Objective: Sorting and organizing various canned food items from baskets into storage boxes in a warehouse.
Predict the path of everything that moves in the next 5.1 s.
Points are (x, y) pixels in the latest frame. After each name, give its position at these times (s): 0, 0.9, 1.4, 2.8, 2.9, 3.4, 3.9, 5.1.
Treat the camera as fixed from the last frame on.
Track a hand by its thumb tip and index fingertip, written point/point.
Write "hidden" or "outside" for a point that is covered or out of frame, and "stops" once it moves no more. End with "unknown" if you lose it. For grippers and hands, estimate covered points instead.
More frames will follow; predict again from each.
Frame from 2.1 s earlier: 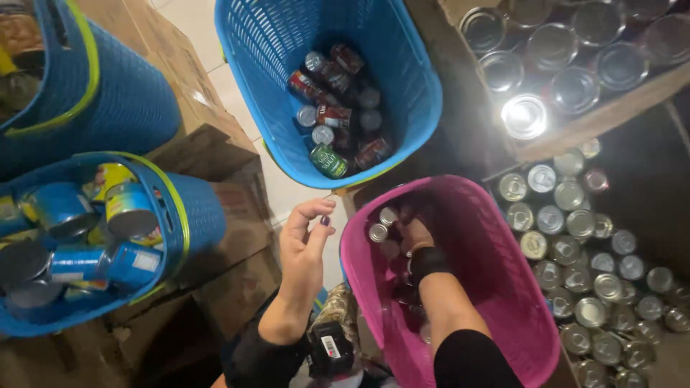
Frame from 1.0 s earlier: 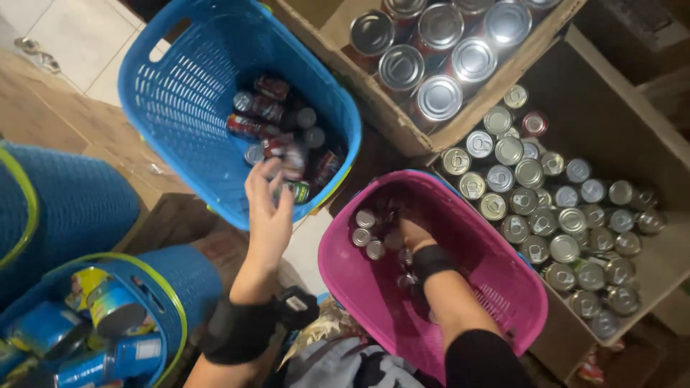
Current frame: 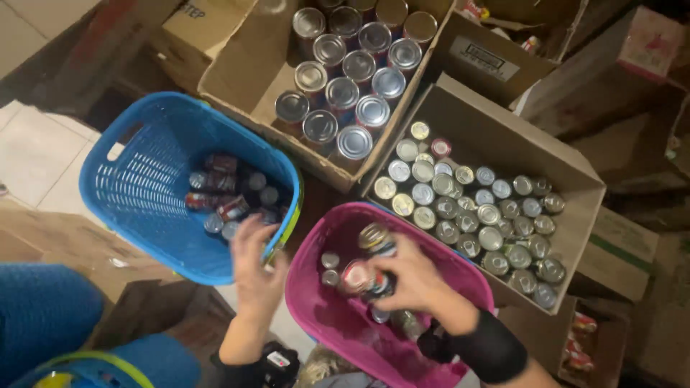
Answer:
green can with red lid: (364, 279) (563, 180) hidden (483, 191) stops
dark green and yellow can with gold lid: (377, 240) (488, 252) (501, 245) hidden hidden hidden hidden hidden
left hand: (282, 249)/(275, 226) (483, 245)/(474, 222) (508, 243)/(485, 220) (459, 174)/(442, 172) (456, 179)/(441, 176) (451, 186)/(444, 184) (461, 181)/(453, 182) (297, 347)/(284, 332)
right hand: (376, 304)/(367, 267) (586, 196)/(606, 158) (510, 186)/(508, 169) (581, 309)/(587, 295) (583, 309)/(589, 295) (601, 309)/(606, 295) (618, 308)/(620, 293) (369, 275)/(360, 259)

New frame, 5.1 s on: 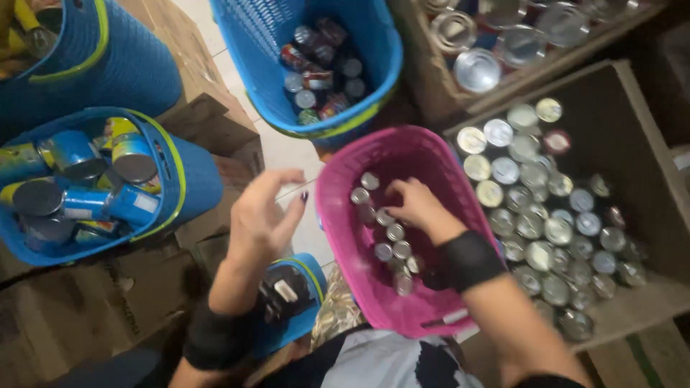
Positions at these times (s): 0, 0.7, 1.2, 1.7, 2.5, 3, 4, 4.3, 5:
green-label can: hidden hidden (401, 210) (555, 175) (552, 164) (637, 209) stops
pair of green-label cans: (364, 189) (364, 189) (364, 189) (364, 189) (364, 189) (364, 189) (373, 196) (517, 160) (541, 154)
left hand: (301, 201)/(299, 181) (250, 194)/(250, 184) (292, 181)/(294, 172) (335, 212)/(337, 199) (361, 263)/(360, 247) (374, 240)/(374, 225) (265, 236)/(266, 224) (293, 228)/(294, 218) (303, 277)/(301, 260)
right hand: (390, 213)/(392, 196) (405, 237)/(396, 229) (386, 224)/(405, 212) (542, 201)/(573, 176) (562, 190)/(564, 160) (438, 229)/(432, 206) (365, 222)/(369, 190) (513, 186)/(539, 161) (558, 146)/(560, 158)

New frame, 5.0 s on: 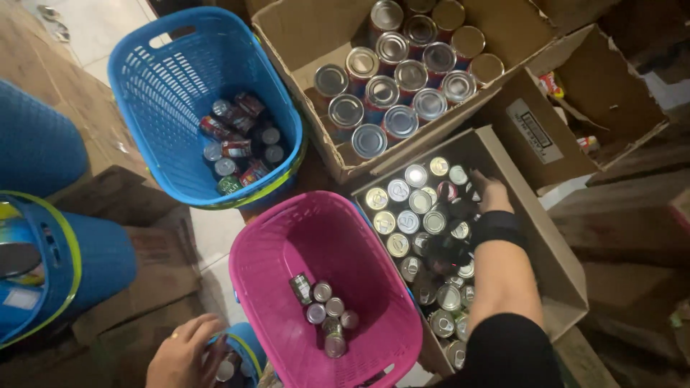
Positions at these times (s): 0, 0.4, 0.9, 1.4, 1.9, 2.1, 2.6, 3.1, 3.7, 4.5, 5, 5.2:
pair of green-label cans: (461, 178) (501, 191) stops
pair of green cans with white lettering: hidden hidden hidden hidden hidden hidden (377, 291) (434, 269) (507, 254) (498, 150) (585, 191) (585, 191)
left hand: (226, 340)/(223, 321) (318, 301)/(327, 277) (359, 288)/(359, 284) (349, 310)/(358, 318) (348, 295)/(354, 312) (350, 308)/(358, 306) (364, 295)/(376, 307) (417, 253)/(441, 234) (484, 228)/(506, 204) (476, 140)/(493, 125) (482, 287)/(475, 279) (370, 311)/(363, 307)
right hand: (473, 169)/(477, 180) (496, 233)/(509, 211) (402, 335)/(413, 325) (418, 324)/(426, 323) (416, 317)/(423, 318) (416, 316)/(422, 319) (417, 317)/(423, 321) (413, 320)/(423, 319) (408, 327)/(415, 328) (422, 331)/(428, 333) (412, 326)/(417, 327) (418, 334)/(425, 323)

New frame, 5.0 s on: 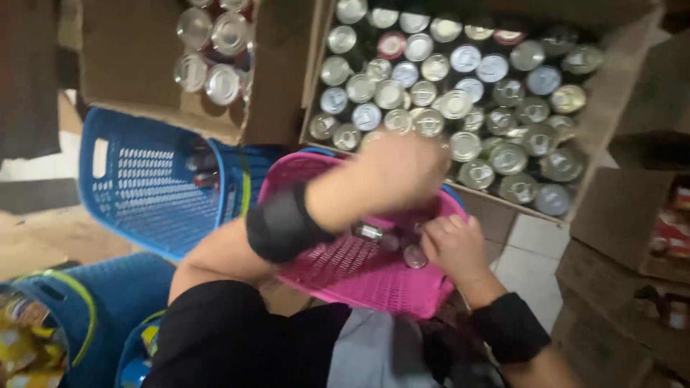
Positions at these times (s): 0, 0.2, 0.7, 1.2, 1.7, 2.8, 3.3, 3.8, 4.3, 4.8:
small green can with silver lid: (369, 232) (374, 234) (386, 241) (401, 242) (417, 242) (388, 222) (389, 54) (400, 62) hidden hidden
left hand: (428, 169)/(421, 165) (399, 248)/(395, 247) (383, 236)/(382, 230) (396, 236)/(394, 235) (411, 247)/(415, 236) (386, 229)/(405, 206) (385, 56)/(395, 28) (409, 185)/(422, 176) (432, 275)/(439, 268) (400, 248)/(401, 240)
right hand: (424, 240)/(429, 236) (432, 243)/(430, 229) (443, 237)/(442, 232) (438, 235)/(442, 233) (434, 233)/(439, 234) (433, 234)/(438, 230) (435, 235)/(443, 237) (442, 239)/(448, 239) stops

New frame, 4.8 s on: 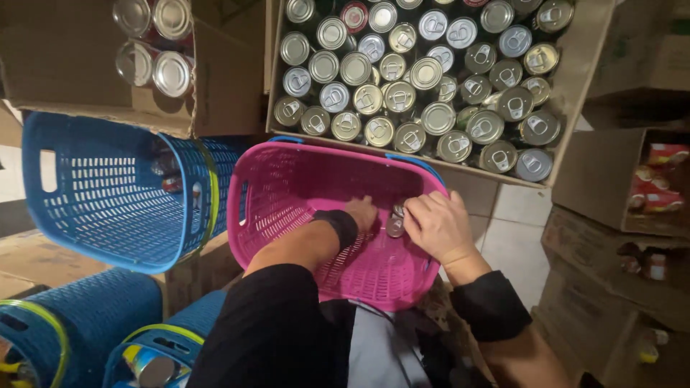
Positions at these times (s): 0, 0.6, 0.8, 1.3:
pair of small green cans: (396, 220) (393, 191) (388, 190) (309, 208)
left hand: (373, 228)/(373, 220) (403, 207)/(402, 197) (402, 207)/(402, 195) (332, 239)/(331, 213)
right hand: (405, 211)/(411, 211) (392, 211)/(398, 210) (390, 210)/(396, 209) (402, 228)/(403, 220)

